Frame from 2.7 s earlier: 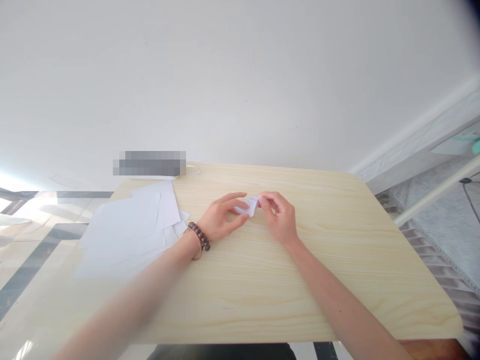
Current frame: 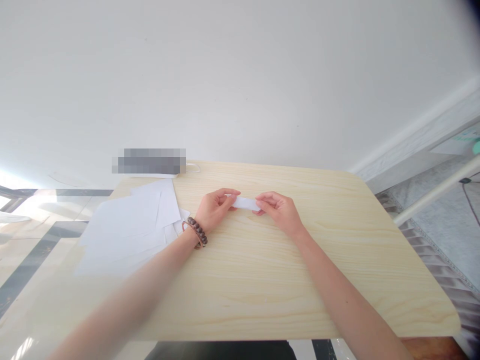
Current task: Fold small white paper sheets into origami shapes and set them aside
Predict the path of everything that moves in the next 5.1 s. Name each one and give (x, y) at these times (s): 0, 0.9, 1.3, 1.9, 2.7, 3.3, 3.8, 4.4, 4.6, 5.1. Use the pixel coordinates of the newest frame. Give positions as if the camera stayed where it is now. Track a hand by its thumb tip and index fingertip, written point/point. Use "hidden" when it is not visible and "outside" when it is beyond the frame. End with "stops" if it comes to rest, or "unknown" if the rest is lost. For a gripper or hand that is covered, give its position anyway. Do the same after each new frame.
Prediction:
left hand: (237, 196)/(241, 195) (242, 210)/(247, 205) (242, 210)/(247, 208) (242, 212)/(246, 211) (240, 212)/(243, 210) (238, 208)/(240, 209) (237, 207)/(239, 208) (240, 205)/(242, 200) (239, 203)/(244, 202) (241, 211)/(243, 204)
right hand: (259, 203)/(257, 200) (253, 212)/(249, 206) (254, 212)/(249, 210) (253, 213)/(248, 214) (255, 212)/(251, 213) (258, 209)/(255, 210) (260, 208)/(257, 210) (262, 206)/(257, 205) (259, 209)/(252, 208) (255, 209)/(256, 196)

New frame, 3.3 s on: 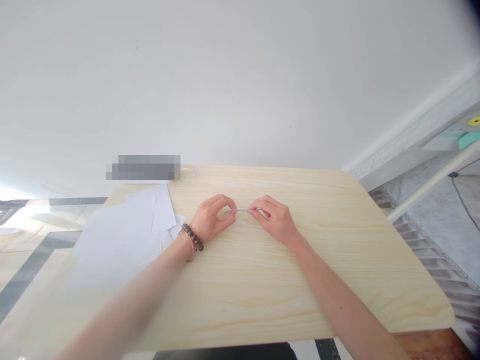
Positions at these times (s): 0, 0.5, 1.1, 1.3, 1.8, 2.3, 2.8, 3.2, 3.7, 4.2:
right hand: (253, 211)/(250, 212) (255, 211)/(252, 212) (257, 208)/(252, 207) (255, 211)/(248, 211) (251, 212)/(251, 198) (246, 217)/(245, 216) (248, 212)/(248, 211) (251, 212)/(250, 214) stops

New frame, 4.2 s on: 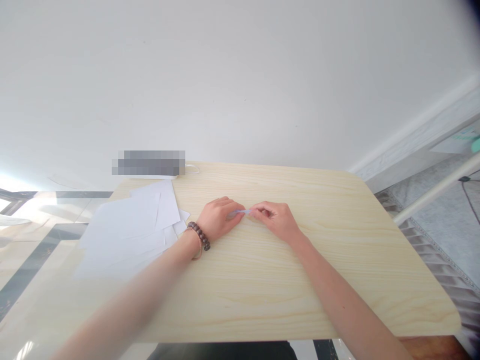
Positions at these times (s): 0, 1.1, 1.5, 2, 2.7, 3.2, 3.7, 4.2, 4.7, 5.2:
small white folded paper boat: (246, 212) (245, 208) (246, 208) (247, 206) stops
left hand: (243, 214)/(245, 213) (241, 209)/(240, 208) (241, 208)/(241, 210) (239, 206)/(241, 207) (236, 203)/(237, 201) (231, 203)/(237, 199) (231, 200)/(234, 202) (236, 207)/(238, 208) (235, 207)/(237, 206) (236, 207)/(239, 203)
right hand: (253, 213)/(251, 214) (255, 209)/(250, 211) (257, 207)/(252, 209) (260, 205)/(252, 203) (263, 202)/(257, 201) (259, 206)/(257, 205) (264, 202)/(256, 200) (253, 210)/(250, 208) (255, 208)/(252, 207) (257, 208)/(254, 203)

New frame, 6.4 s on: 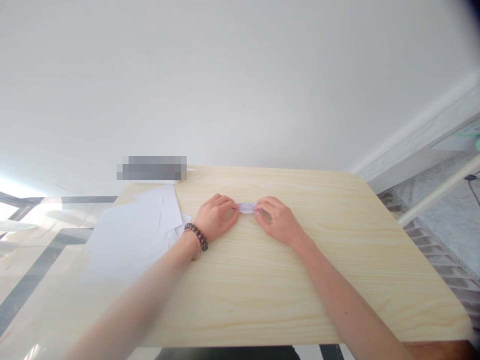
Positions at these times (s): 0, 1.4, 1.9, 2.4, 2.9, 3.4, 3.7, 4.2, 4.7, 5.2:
left hand: (237, 213)/(240, 212) (243, 221)/(244, 213) (243, 216)/(242, 209) (237, 211)/(242, 208) (233, 204)/(235, 204) (233, 205)/(236, 206) (234, 203)/(236, 205) (235, 204)/(235, 201) (234, 206)/(235, 204) (235, 206)/(234, 205)
right hand: (260, 213)/(255, 213) (249, 221)/(247, 214) (251, 218)/(249, 211) (264, 208)/(256, 207) (267, 204)/(262, 201) (262, 208)/(253, 206) (262, 209)/(254, 209) (264, 207)/(252, 201) (263, 205)/(258, 206) (259, 206)/(256, 207)

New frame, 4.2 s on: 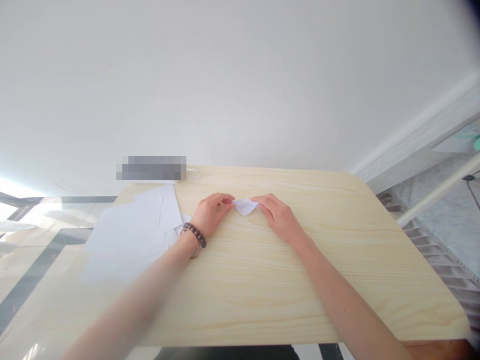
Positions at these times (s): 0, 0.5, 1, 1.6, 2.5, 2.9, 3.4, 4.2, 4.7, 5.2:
small white folded paper boat: (245, 206) (246, 205) (244, 208) (296, 182) (340, 181) stops
small white paper sheet: hidden hidden hidden hidden hidden hidden hidden (137, 227) (138, 224) (155, 209)
left hand: (234, 204)/(234, 201) (234, 206)/(234, 204) (234, 206)/(234, 206) (243, 219)/(245, 205) (241, 213)/(246, 207) (241, 213)/(245, 205) (212, 220)/(214, 207) (164, 225)/(156, 220) (158, 229)/(160, 228) (163, 224)/(164, 218)
right hand: (263, 207)/(251, 201) (262, 205)/(258, 206) (259, 206)/(255, 207) (311, 182)/(308, 183) (348, 184)/(354, 179) (286, 192)/(285, 184) (248, 203)/(245, 202) (245, 208)/(240, 206) stops

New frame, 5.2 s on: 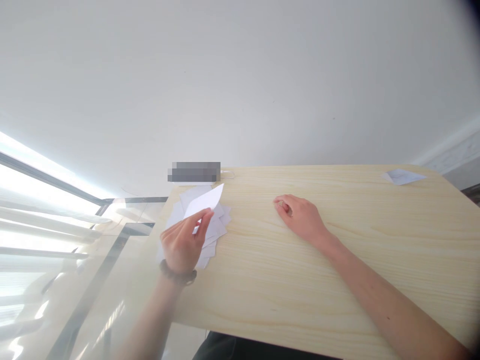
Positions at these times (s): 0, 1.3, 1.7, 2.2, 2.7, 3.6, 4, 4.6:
small white paper sheet: (203, 207) (278, 201) (284, 197) (285, 204) (282, 209) (285, 216) (281, 209) (283, 210)
left hand: (210, 220)/(210, 215) (267, 199)/(264, 204) (273, 199)/(272, 200) (271, 198)/(271, 200) (254, 188)/(268, 197) (269, 201)/(275, 201) (269, 202)/(270, 196) (269, 198)/(270, 200)
right hand: (281, 206)/(275, 201) (298, 198)/(292, 199) (299, 193)/(293, 191) (298, 200)/(294, 191) (299, 202)/(288, 199) (301, 205)/(289, 202) (305, 198)/(290, 195) (293, 203)/(288, 197)

